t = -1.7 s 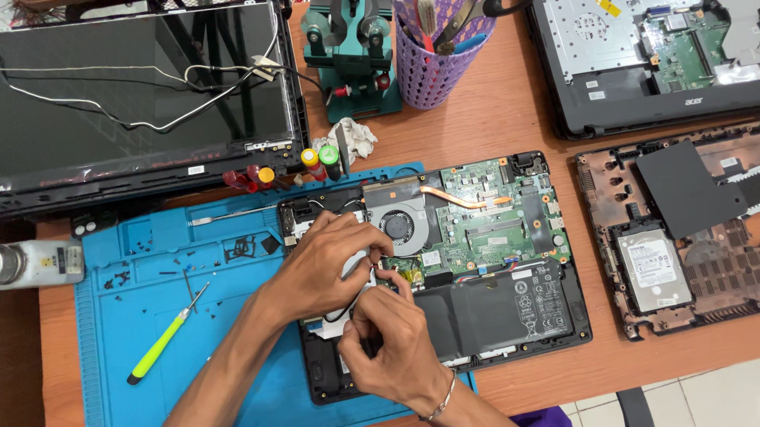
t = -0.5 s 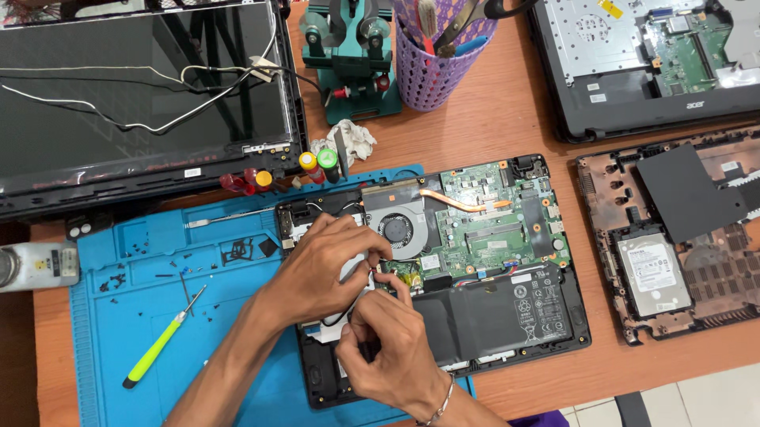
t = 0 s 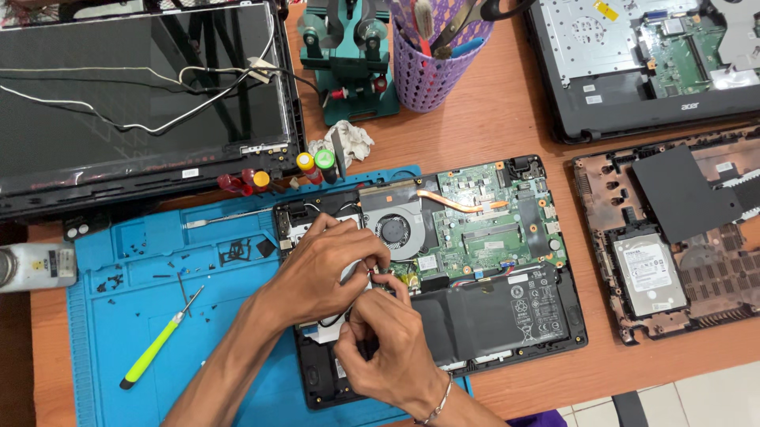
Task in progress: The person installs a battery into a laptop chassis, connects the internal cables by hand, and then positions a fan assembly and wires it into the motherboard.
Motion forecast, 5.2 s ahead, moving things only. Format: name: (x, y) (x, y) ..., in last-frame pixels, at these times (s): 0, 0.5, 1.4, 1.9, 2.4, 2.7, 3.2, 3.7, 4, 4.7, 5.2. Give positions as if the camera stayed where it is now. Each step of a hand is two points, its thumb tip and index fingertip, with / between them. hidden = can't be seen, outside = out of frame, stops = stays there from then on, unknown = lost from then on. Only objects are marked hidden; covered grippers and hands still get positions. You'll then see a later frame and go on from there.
black power jack cable: (335, 320) (336, 320) (334, 320) (323, 323) (330, 316) (331, 315) (338, 299) (334, 278) (330, 253) (328, 245) (333, 287)
left hand: (362, 272)/(375, 266) (363, 269)/(378, 258) (357, 265)/(375, 255) (280, 226)/(293, 218) (262, 260)/(268, 236) (271, 261)/(275, 241) (271, 258)/(273, 242) (280, 260)/(284, 253) (286, 259)/(284, 254) (281, 254)/(275, 249) (266, 260)/(264, 242)
right hand: (346, 326)/(367, 337) (347, 327)/(367, 338) (336, 335)/(353, 346) (350, 326)/(370, 336) (363, 291)/(356, 278) (368, 287)/(361, 274) (381, 257)/(374, 246) (391, 228)/(388, 218) (397, 219)/(393, 210) (389, 229)/(385, 219) (381, 243)/(382, 223)

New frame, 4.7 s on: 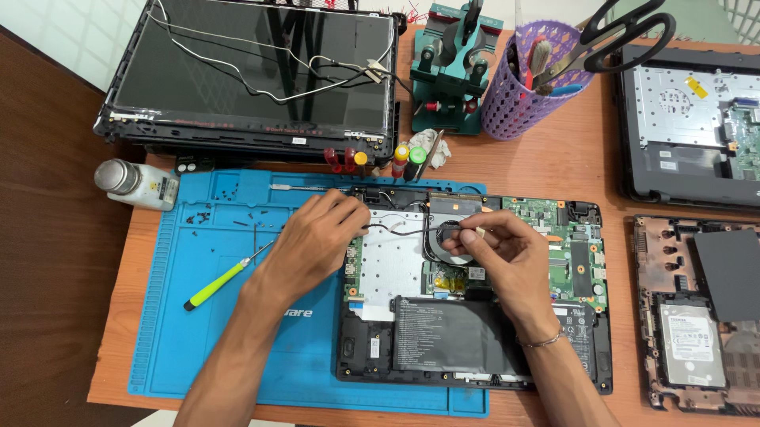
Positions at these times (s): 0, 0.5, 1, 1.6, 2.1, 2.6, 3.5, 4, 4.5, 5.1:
black power jack cable: (406, 234) (402, 272) (396, 278) (405, 252) (410, 238) (381, 252) (371, 233) (368, 228) stops
left hand: (362, 231)/(359, 225) (350, 233)/(353, 216) (354, 225)/(357, 219) (361, 235)/(359, 220) (363, 229)/(364, 224) (352, 226)/(352, 220) (354, 233)/(361, 220) (349, 223)/(355, 216) (341, 226)/(347, 220) (337, 226)/(353, 221)
right hand: (466, 233)/(464, 224) (456, 244)/(460, 227) (419, 275)/(421, 247) (423, 267)/(426, 259) (428, 256)/(427, 247) (388, 256)/(405, 255) (376, 237)/(384, 234) (373, 237)/(379, 228) (368, 241)/(369, 227) (370, 239)/(372, 223)

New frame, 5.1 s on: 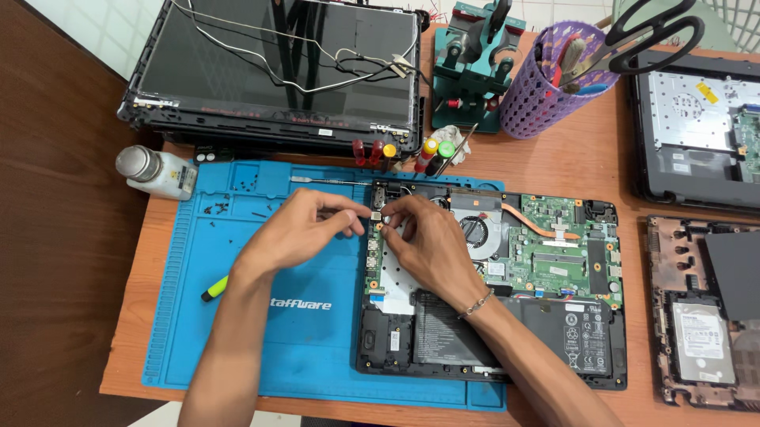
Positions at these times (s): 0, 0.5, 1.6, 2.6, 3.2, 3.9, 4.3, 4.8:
black power jack cable: (384, 219) (383, 220) (381, 219) (430, 214) stops
left hand: (353, 218)/(368, 213) (352, 222)/(366, 216) (374, 211)/(373, 216) (372, 229)/(373, 214) (371, 224)/(372, 207) (365, 217)/(364, 211) (359, 220)/(367, 212) (363, 236)/(370, 210)
right hand: (385, 231)/(387, 215) (385, 233)/(386, 215) (388, 227)/(392, 216) (468, 228)/(461, 210) (447, 239)/(450, 210) (453, 252)/(460, 237) (453, 245)/(463, 227) (451, 243)/(459, 211)

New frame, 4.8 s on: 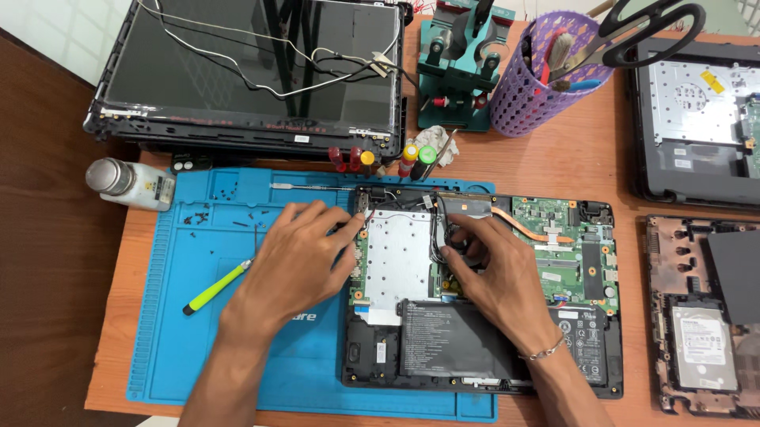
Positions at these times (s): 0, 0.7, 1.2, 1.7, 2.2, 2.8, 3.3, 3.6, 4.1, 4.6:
black power jack cable: (420, 218) (421, 220) (412, 219) (392, 215) (382, 212) (389, 216) (395, 216) (407, 215) (421, 261) (412, 266)
left hand: (351, 246)/(358, 218) (364, 237)/(369, 219) (363, 239)/(365, 230) (362, 240)/(366, 227) (356, 244)/(368, 226) (363, 233)/(369, 214) (368, 227)/(372, 201) (371, 227)/(376, 201) (370, 227)/(376, 206) (362, 220)/(376, 204)
right hand: (444, 251)/(453, 217) (448, 247)/(445, 207) (430, 201)/(426, 194) (399, 212)/(403, 207) (386, 196)/(391, 193) (401, 201)/(402, 193) (408, 210)/(406, 200) (421, 215)/(419, 204) (419, 230)/(412, 217) (411, 232)/(401, 216)

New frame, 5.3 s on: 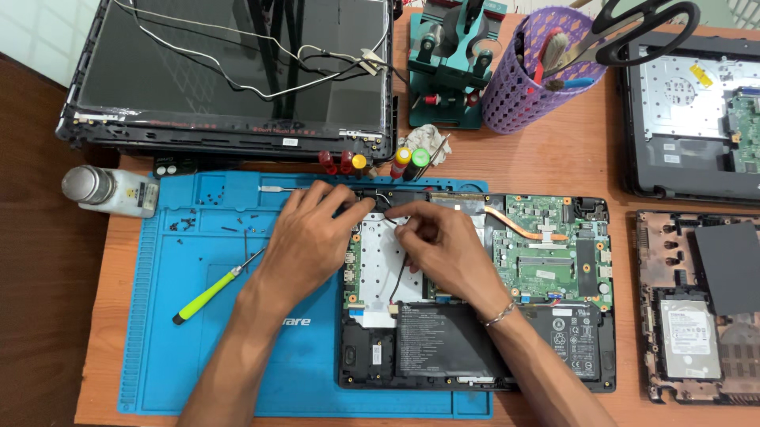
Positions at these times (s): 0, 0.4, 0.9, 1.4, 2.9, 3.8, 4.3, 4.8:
black power jack cable: (403, 263) (376, 208) (373, 207) (377, 213) (400, 214) (403, 218) (404, 219) (408, 223)
left hand: (347, 224)/(368, 202) (341, 212)/(357, 196) (345, 221)/(361, 201) (346, 226)/(365, 203) (359, 235)/(374, 204) (357, 235)/(379, 203) stops
right hand: (399, 231)/(387, 217) (389, 214)/(384, 198) (386, 210)/(386, 201) (387, 229)/(383, 216) (409, 215)/(410, 198) (414, 202)/(413, 193) (414, 220)/(414, 211) (417, 222)/(412, 214)

